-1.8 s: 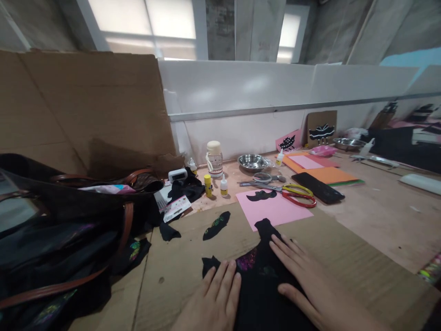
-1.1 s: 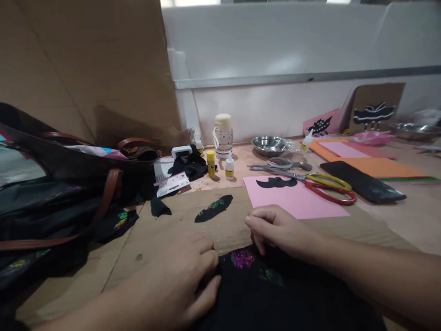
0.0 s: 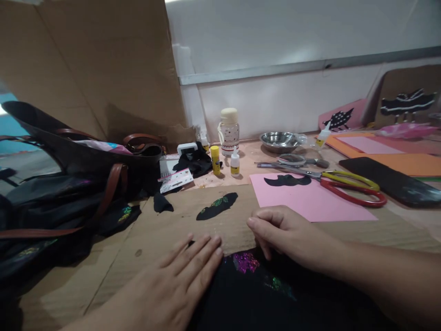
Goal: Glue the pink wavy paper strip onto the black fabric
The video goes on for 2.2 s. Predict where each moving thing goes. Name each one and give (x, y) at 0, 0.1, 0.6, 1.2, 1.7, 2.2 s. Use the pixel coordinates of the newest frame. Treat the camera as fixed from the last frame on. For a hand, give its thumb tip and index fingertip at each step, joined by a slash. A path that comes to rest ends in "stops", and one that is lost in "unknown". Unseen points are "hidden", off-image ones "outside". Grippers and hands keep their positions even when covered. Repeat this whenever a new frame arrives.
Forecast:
black dress-shaped fabric with glitter patches: (269, 308) (266, 311) (275, 316) (274, 310) (273, 312) (252, 326)
left hand: (191, 298)/(230, 258) (199, 303)/(229, 254) (230, 322)/(255, 280) (228, 307)/(243, 250) (216, 317)/(247, 280) (182, 310)/(217, 280)
right hand: (239, 221)/(265, 249) (239, 223)/(265, 250) (238, 225)/(261, 247) (240, 225)/(261, 248) (239, 226)/(261, 248) outside/(207, 285)

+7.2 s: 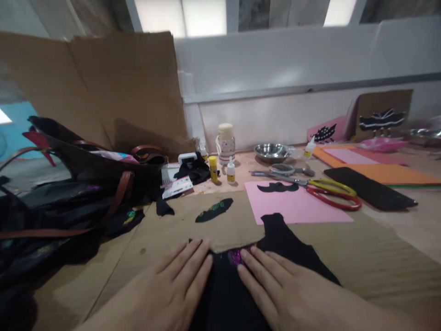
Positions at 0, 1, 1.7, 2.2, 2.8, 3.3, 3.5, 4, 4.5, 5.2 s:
black dress-shaped fabric with glitter patches: (234, 303) (248, 324) (249, 326) outside outside outside outside (282, 322) (285, 327) (265, 323)
right hand: (262, 293)/(239, 269) outside/(252, 263) outside/(249, 266) (248, 262)/(241, 263) (245, 253)/(239, 254) (241, 243)/(246, 252) (244, 245)/(247, 253) (239, 222)/(243, 229) (240, 212)/(244, 223) (239, 214)/(245, 223)

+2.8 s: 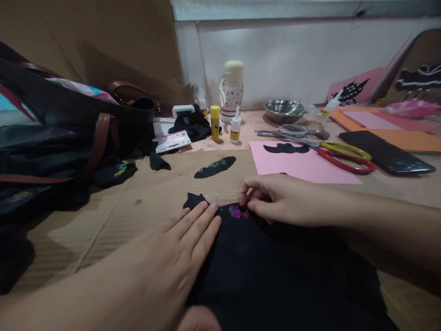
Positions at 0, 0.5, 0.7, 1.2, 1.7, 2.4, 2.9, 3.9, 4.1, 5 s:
black dress-shaped fabric with glitter patches: (267, 274) (271, 272) (277, 270) (297, 266) (296, 270) (272, 263) (267, 258) (262, 262) stops
left hand: (216, 318)/(220, 229) (203, 301)/(209, 226) (226, 292)/(222, 225) (207, 255)/(236, 253) (210, 303)/(232, 284) (201, 203)/(202, 194) (193, 195)/(201, 195) (221, 287)/(206, 214) (215, 257)/(193, 201) (223, 286)/(218, 215)
right hand: (249, 207)/(242, 208) (246, 198)/(251, 206) (250, 199)/(253, 207) (247, 176)/(251, 184) (249, 166)/(251, 178) (246, 170)/(251, 180) (253, 165)/(255, 175) (247, 195)/(257, 203) stops

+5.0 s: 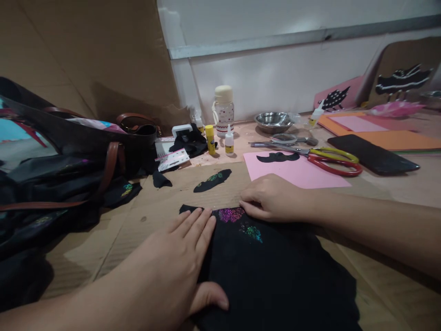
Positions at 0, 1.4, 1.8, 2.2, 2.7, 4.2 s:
left hand: (224, 297)/(216, 226) (213, 263)/(211, 230) (233, 231)/(221, 225) (230, 227)/(220, 226) (230, 231)/(220, 231) (227, 219)/(231, 215)

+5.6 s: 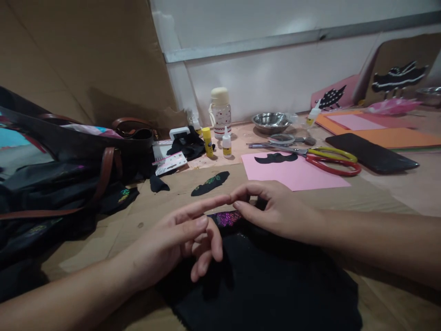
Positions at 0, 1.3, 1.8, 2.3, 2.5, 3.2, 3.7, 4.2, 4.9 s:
black dress-shaped fabric with glitter patches: (256, 274) (256, 273) (268, 274) (258, 276) (255, 276) (257, 273) (257, 275) (258, 273) (249, 271)
left hand: (213, 216)/(233, 197) (227, 276)/(223, 280) outside/(263, 288) (250, 323)/(250, 250) (242, 318)/(225, 225) (240, 299)/(237, 228) (221, 280)/(210, 220) (236, 290)/(229, 229) (231, 289)/(232, 230)
right hand: (236, 204)/(227, 205) (231, 195)/(250, 211) (229, 190)/(252, 207) (229, 191)/(251, 207) (229, 193)/(252, 208) (231, 197)/(254, 209) (230, 201)/(255, 210) (231, 201)/(256, 213) (245, 328)/(226, 225)

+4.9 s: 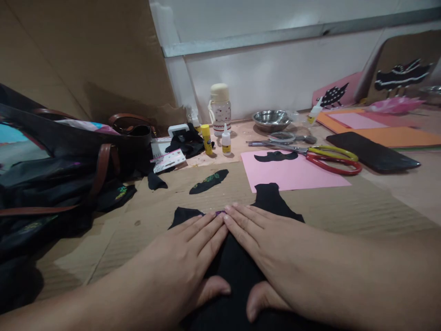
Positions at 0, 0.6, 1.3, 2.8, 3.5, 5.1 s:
black dress-shaped fabric with glitter patches: (247, 270) (248, 270) (247, 271) (252, 270) (251, 270) (264, 282)
left hand: (228, 288)/(230, 229) (229, 282)/(226, 232) (227, 279)/(226, 230) (230, 275)/(227, 230) (223, 266)/(212, 221) (230, 244)/(217, 229)
right hand: (242, 327)/(225, 223) (247, 285)/(255, 214) (233, 310)/(242, 225) (271, 227)/(248, 206) (276, 235)/(237, 210) unknown

